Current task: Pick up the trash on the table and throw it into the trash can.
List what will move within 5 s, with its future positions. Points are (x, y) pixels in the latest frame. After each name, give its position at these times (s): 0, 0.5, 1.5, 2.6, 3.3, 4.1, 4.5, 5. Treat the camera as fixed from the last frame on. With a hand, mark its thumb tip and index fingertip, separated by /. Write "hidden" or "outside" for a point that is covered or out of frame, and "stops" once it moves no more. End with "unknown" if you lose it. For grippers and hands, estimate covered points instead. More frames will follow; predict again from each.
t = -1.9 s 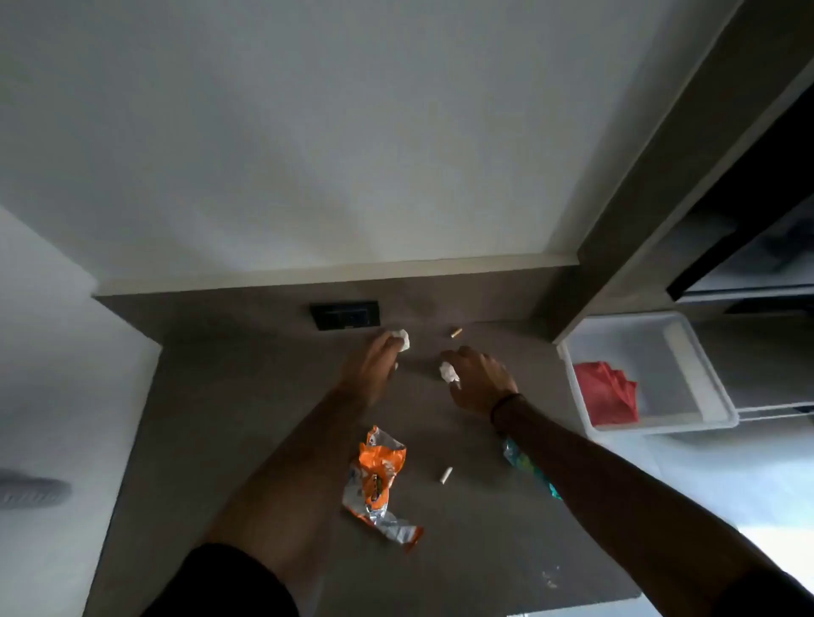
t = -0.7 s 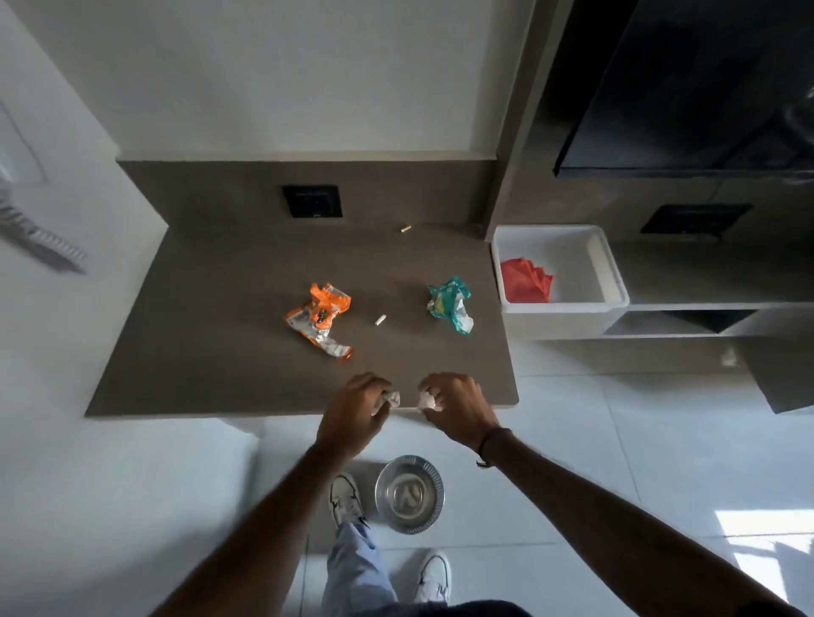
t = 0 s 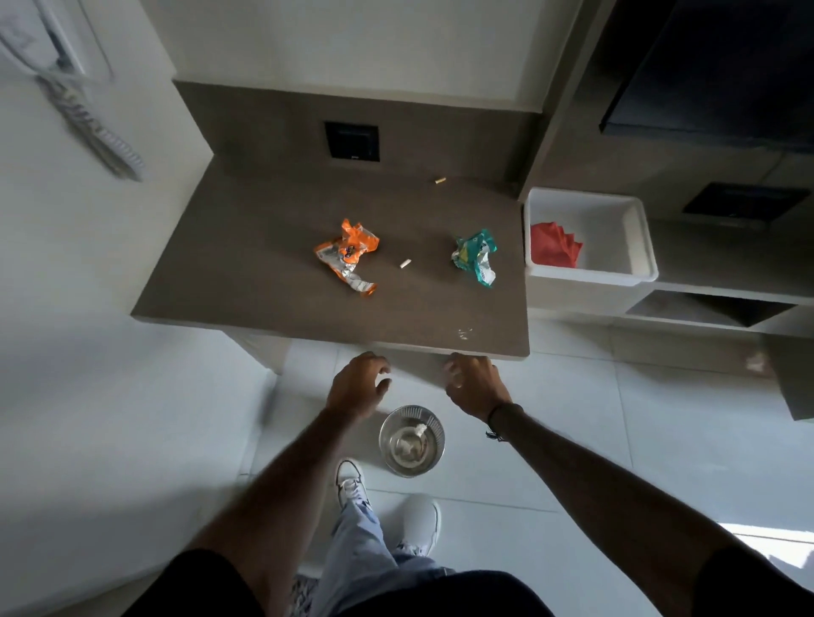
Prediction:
orange snack wrapper: (348, 253) (348, 253) (381, 306) (413, 456) stops
teal snack wrapper: (476, 256) (476, 256) (457, 288) (438, 391) (416, 430) stops
white cigarette butt: (406, 263) (406, 263) (406, 263) (406, 263) (406, 263) (406, 256) (405, 289) hidden
tan cigarette butt: (440, 181) (440, 181) (440, 181) (440, 181) (440, 181) (443, 187) (446, 260) (447, 381)
left hand: (386, 377)/(387, 369) (362, 274)/(362, 267) (366, 270)/(365, 265) (363, 388)/(358, 381) (384, 298)/(379, 294) (398, 250)/(398, 254) (393, 289)/(394, 290) (398, 377)/(399, 368)
right hand: (456, 383)/(446, 369) (452, 268)/(453, 250) (455, 274)/(464, 259) (439, 398)/(446, 384) (458, 289)/(456, 286) (447, 187)/(447, 188) (450, 260)/(445, 264) (452, 372)/(453, 373)

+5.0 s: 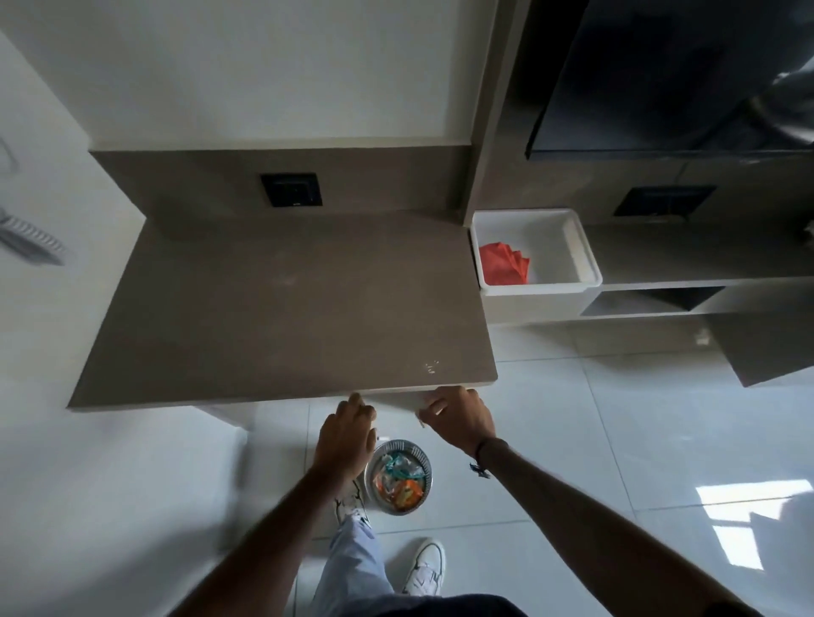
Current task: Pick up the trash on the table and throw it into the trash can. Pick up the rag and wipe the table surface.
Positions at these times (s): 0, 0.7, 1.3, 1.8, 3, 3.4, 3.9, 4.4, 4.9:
round metal trash can: (398, 477) (398, 477) (398, 477) (398, 477) (398, 477) (398, 477) (399, 481) (395, 496) (391, 458)
red rag: (504, 265) (504, 265) (504, 265) (508, 263) (446, 285) stops
left hand: (371, 426)/(371, 415) (391, 350)/(386, 349) (493, 252)/(493, 240) (495, 253)/(495, 239) (383, 427)/(386, 428) (374, 473)/(363, 471) (370, 488)/(363, 486) (355, 504)/(346, 499) (353, 469)/(342, 474)
right hand: (425, 413)/(426, 413) (472, 343)/(464, 343) (525, 262)/(537, 259) (514, 263)/(520, 262) (456, 418)/(461, 423) (424, 466)/(434, 464) (429, 480)/(431, 482) (439, 467)/(440, 460) (453, 322)/(449, 272)

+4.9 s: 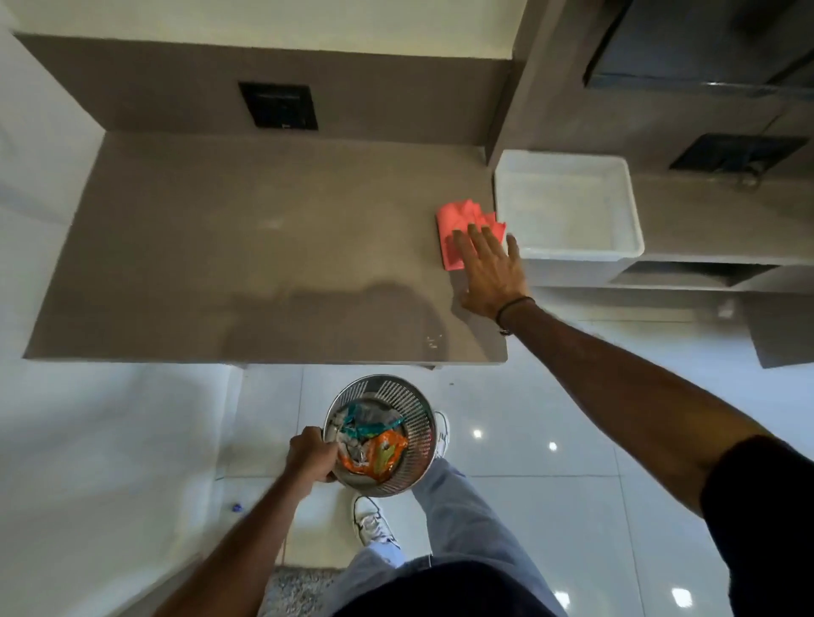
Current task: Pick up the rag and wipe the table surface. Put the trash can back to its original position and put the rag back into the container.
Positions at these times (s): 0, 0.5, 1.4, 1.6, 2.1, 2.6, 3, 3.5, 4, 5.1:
round metal trash can: (380, 435) (391, 419) (362, 427) (361, 432) (354, 436) (367, 441) (377, 442) (381, 440) (377, 462) hidden
red rag: (467, 232) (461, 261) (468, 318) (407, 339) (397, 340) (429, 329) (429, 329) (429, 329) (429, 329) (535, 207)
left hand: (338, 445)/(326, 446) (353, 419)/(344, 428) (319, 447)/(308, 448) (317, 449)/(308, 451) (312, 451)/(302, 454) (324, 462)/(320, 456) (347, 456)/(346, 458) (362, 471)/(366, 452) (369, 436)/(376, 425) (518, 207)/(515, 196)
right hand: (463, 294)/(464, 233) (469, 296)/(467, 257) (464, 343)/(467, 313) (406, 363)/(412, 345) (407, 350)/(403, 346) (425, 435)/(431, 431) (407, 435)/(407, 437) (412, 440)/(410, 433) (426, 425)/(420, 419) (554, 209)/(559, 198)

